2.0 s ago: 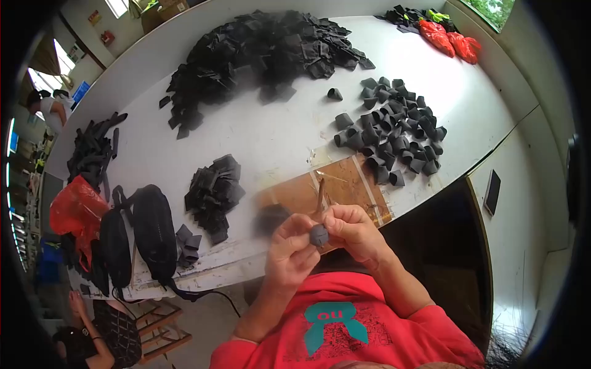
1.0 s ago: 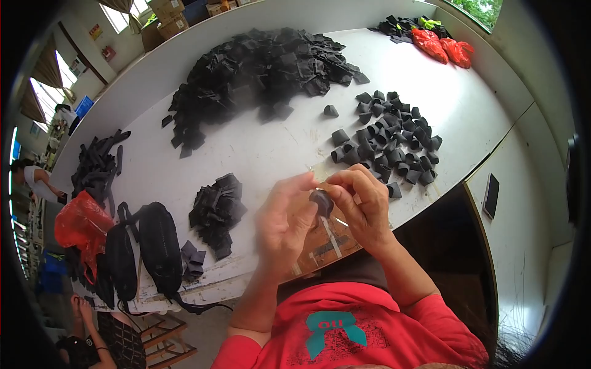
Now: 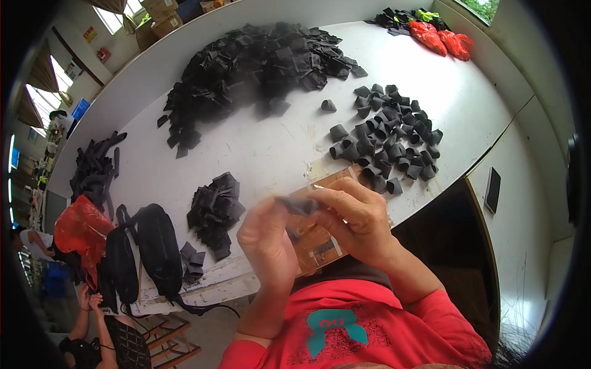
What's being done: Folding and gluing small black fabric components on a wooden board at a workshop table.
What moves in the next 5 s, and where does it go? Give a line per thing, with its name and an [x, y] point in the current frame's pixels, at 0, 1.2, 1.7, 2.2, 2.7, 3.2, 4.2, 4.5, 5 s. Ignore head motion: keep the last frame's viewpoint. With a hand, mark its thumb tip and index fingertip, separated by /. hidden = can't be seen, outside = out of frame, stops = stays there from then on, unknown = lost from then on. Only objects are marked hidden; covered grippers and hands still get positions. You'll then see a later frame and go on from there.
black fabric piece: hidden hidden [280, 234] [302, 241] [317, 242] [318, 233] [313, 211] [320, 207] [296, 205]
left hand: [280, 209]/[284, 202] [304, 208]/[305, 200] [266, 237]/[258, 234] [288, 241]/[282, 235] [305, 244]/[305, 242] [310, 240]/[306, 240] [292, 207]/[296, 198] [302, 202]/[290, 173] [268, 210]/[274, 199]
right hand: [315, 217]/[315, 196] [312, 213]/[314, 204] [376, 173]/[380, 168] [304, 250]/[310, 244] [312, 257]/[316, 235] [325, 243]/[322, 237] [314, 189]/[320, 212] [319, 196]/[322, 185] [310, 215]/[316, 202]

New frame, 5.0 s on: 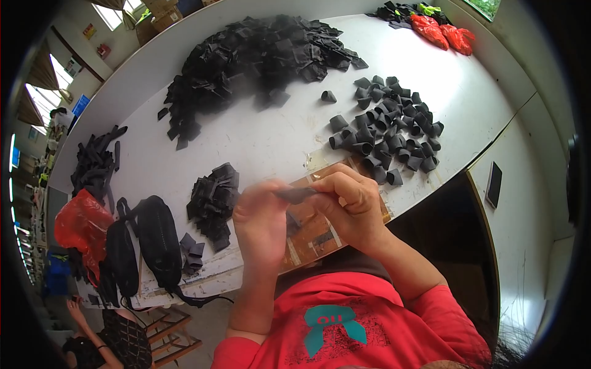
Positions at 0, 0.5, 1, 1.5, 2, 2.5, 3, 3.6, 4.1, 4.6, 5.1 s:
black fabric piece: [295, 195] [311, 190] hidden hidden hidden hidden hidden hidden hidden hidden hidden
black fabric piece: hidden hidden [287, 219] [304, 227] [308, 228] [306, 220] [307, 221] [312, 216] [316, 214] [309, 203] [316, 201]
left hand: [266, 197]/[273, 186] [299, 192]/[304, 185] [284, 222]/[276, 214] [291, 227]/[286, 217] [300, 231]/[301, 228] [300, 227]/[297, 217] [302, 228]/[293, 213] [287, 214]/[291, 206] [298, 208]/[304, 198] [293, 201]/[299, 190] [304, 192]/[294, 165]
right hand: [309, 203]/[316, 190] [310, 204]/[317, 193] [365, 174]/[368, 164] [306, 239]/[318, 236] [309, 245]/[317, 232] [315, 238]/[313, 223] [316, 228]/[314, 222] [319, 202]/[320, 216] [320, 194]/[318, 209] [313, 180]/[319, 197] [321, 180]/[326, 168]

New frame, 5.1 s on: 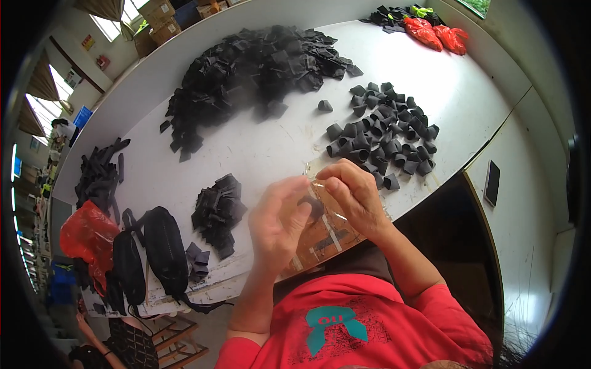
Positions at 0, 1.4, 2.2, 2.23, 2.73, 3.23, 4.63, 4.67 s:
black fabric piece: [313, 208] [306, 201] [341, 165] stops
black fabric piece: hidden hidden [268, 230] [268, 230] [299, 227] [311, 224] [308, 218] [308, 218]
left hand: [301, 200]/[291, 175] [297, 205]/[294, 203] [272, 247]/[272, 244] [272, 247]/[272, 244] [297, 233]/[300, 233] [305, 237]/[303, 233] [293, 212]/[293, 199] [292, 213]/[293, 201]
right hand: [317, 188]/[322, 176] [309, 210]/[305, 193] [326, 238]/[325, 237] [323, 241]/[322, 239] [305, 245]/[307, 234] [317, 238]/[315, 231] [308, 190]/[315, 207] [309, 193]/[316, 210]

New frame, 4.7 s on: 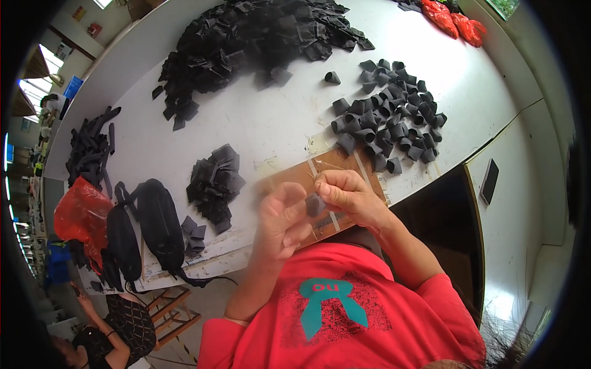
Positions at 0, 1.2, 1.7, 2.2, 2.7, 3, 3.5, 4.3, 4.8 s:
black fabric piece: [314, 205] [315, 189] [327, 189] [326, 208] [334, 212] hidden hidden hidden hidden
black fabric piece: [263, 202] [263, 202] [263, 202] [263, 202] [263, 202] [261, 199] [293, 216] [308, 222] [311, 238]
left hand: [298, 198]/[299, 186] [304, 191]/[301, 184] [297, 210]/[287, 179] [314, 217]/[309, 213] [293, 223]/[286, 217] [274, 207]/[266, 199] [288, 221]/[289, 217] [304, 228]/[299, 216] [299, 222]/[296, 212]
right hand: [317, 180]/[322, 196] [324, 197]/[320, 184] [337, 197]/[337, 192] [336, 225]/[339, 221] [349, 206]/[349, 204] [377, 157]/[378, 155] [300, 233]/[304, 219] [316, 218]/[315, 216] [322, 202]/[322, 216]

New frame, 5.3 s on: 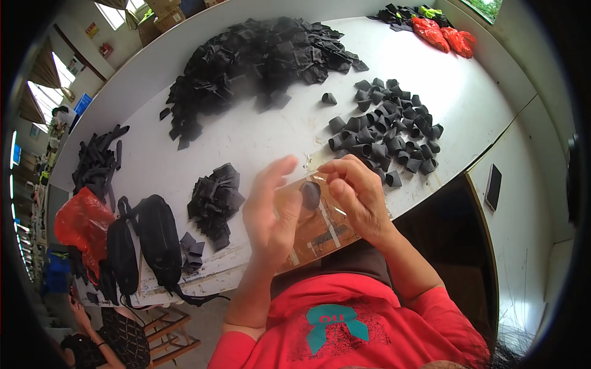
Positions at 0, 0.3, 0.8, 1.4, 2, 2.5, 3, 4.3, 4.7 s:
black fabric piece: [309, 195] [286, 190] [305, 186] [305, 199] [321, 190] [352, 174] hidden [344, 98] [344, 98]
stack of flat black fabric pieces: hidden hidden hidden hidden hidden hidden hidden [201, 229] [282, 206]
left hand: [293, 186]/[286, 164] [265, 187]/[269, 183] [279, 185]/[281, 183] [280, 192]/[279, 182] [304, 193]/[308, 184] [316, 197]/[314, 198] [203, 293]/[188, 291] [204, 240]/[202, 229] [260, 233]/[269, 215]
right hand: [321, 189]/[323, 177] [304, 208]/[313, 183] [318, 206]/[324, 171] [317, 197]/[320, 191] [314, 202]/[317, 192] [333, 187]/[335, 186] [364, 157]/[364, 153] [354, 186]/[352, 181] [349, 186]/[348, 182]

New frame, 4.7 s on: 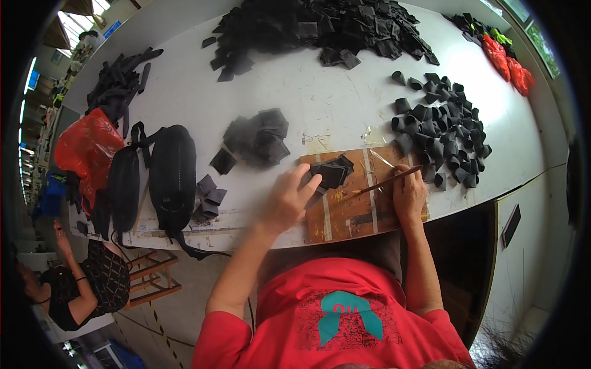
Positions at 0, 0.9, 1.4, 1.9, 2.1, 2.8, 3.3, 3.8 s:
black fabric piece: hidden hidden [359, 203] [361, 212] [368, 209] [366, 213] [393, 208] [391, 166]
left hand: [297, 195]/[315, 178] [321, 176]/[316, 168] [346, 197]/[342, 191] [355, 204]/[353, 203] [357, 212]/[353, 210] [357, 215]/[356, 200] [375, 192]/[379, 171] [370, 153]/[381, 146]
right hand: [400, 173]/[400, 169] [397, 175]/[399, 171] [356, 220]/[366, 213] [356, 224]/[372, 211] [361, 227]/[376, 209] [374, 209]/[374, 206] [424, 179]/[408, 196] [411, 147]/[401, 169]

